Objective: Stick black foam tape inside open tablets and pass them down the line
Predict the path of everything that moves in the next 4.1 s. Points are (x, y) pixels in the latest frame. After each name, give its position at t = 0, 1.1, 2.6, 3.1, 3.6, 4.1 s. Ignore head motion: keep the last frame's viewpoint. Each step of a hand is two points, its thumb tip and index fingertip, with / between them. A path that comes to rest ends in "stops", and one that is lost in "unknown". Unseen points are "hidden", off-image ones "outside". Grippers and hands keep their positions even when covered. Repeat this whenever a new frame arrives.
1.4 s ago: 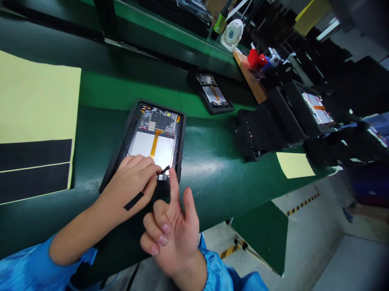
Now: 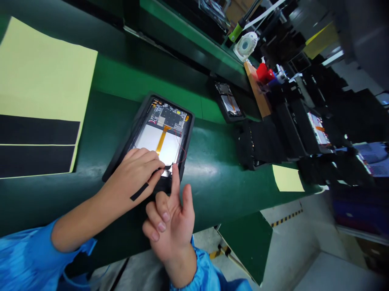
narrow black foam tape strip: (139, 192) (147, 190) (149, 192) (153, 191) (136, 197) (144, 198)
left hand: (161, 167)/(163, 171) (165, 166)/(163, 173) (162, 165)/(163, 173) (161, 165)/(164, 168) (153, 170)/(166, 173) (159, 175)/(167, 177)
right hand: (187, 181)/(172, 165) (180, 179)/(172, 170) (173, 172)/(173, 180) (174, 171)/(175, 178) (173, 185)/(169, 173) (188, 182)/(179, 174)

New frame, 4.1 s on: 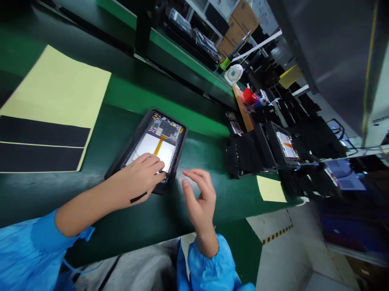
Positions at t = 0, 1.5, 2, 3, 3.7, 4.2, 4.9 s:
narrow black foam tape strip: (139, 197) hidden hidden (176, 150) (178, 150) (174, 153) (172, 154)
left hand: (153, 177)/(160, 179) (176, 154)/(175, 159) (176, 147)/(181, 147) (172, 145)/(183, 143) (175, 143)/(184, 143) (176, 144)/(185, 142) (155, 133)/(158, 128)
right hand: (178, 182)/(171, 175) (178, 179)/(178, 183) (174, 179)/(170, 178) (176, 155)/(176, 156) (176, 152)/(175, 151) (169, 160)/(170, 158) (186, 155)/(182, 149)

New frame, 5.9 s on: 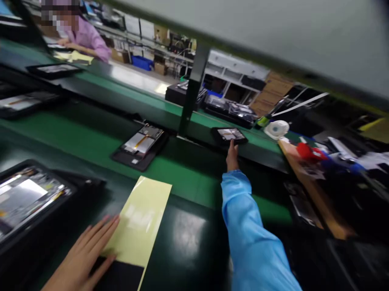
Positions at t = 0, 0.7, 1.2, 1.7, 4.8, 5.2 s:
open tablet in black tray: (230, 135) (192, 134) stops
left hand: (113, 249)/(118, 220) outside/(109, 229) outside/(111, 226) outside/(113, 224) unknown
right hand: (228, 136)/(232, 135) (98, 262)/(97, 253) (94, 267)/(91, 269) (96, 261)/(92, 264) unknown

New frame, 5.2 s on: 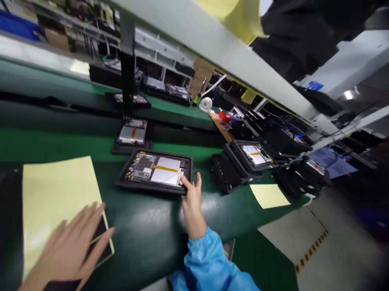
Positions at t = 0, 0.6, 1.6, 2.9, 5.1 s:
open tablet in black tray: (157, 171) (152, 201) (136, 204) stops
wide black foam tape piece: hidden (108, 241) (100, 278) outside hidden
right hand: (182, 174)/(198, 171) (166, 242)/(162, 223) (163, 228)/(156, 211) (163, 250)/(154, 236) (173, 229)/(158, 224)

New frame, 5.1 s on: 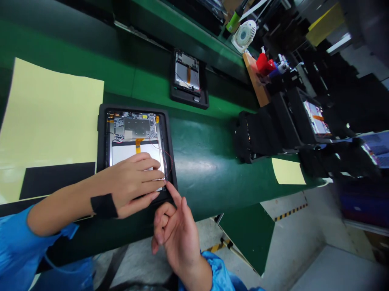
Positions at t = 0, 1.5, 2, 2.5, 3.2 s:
wide black foam tape piece: hidden (123, 168) (128, 166) (141, 164) (140, 149)
right hand: (184, 194)/(164, 181) (161, 135)/(163, 133) (128, 160)/(123, 156) (134, 146)/(139, 156) (163, 143)/(160, 148)

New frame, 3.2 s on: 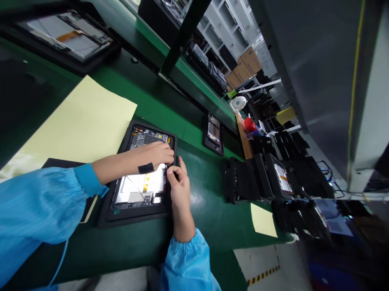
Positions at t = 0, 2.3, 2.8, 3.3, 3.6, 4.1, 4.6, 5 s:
open tablet in black tray: (213, 133) (232, 126) (215, 138) (187, 156) (162, 173) (160, 169) stops
wide black foam tape piece: (146, 168) hidden hidden hidden (110, 255) (134, 231) (117, 216) (115, 215)
right hand: (169, 168)/(165, 171) (243, 113)/(244, 116) unknown

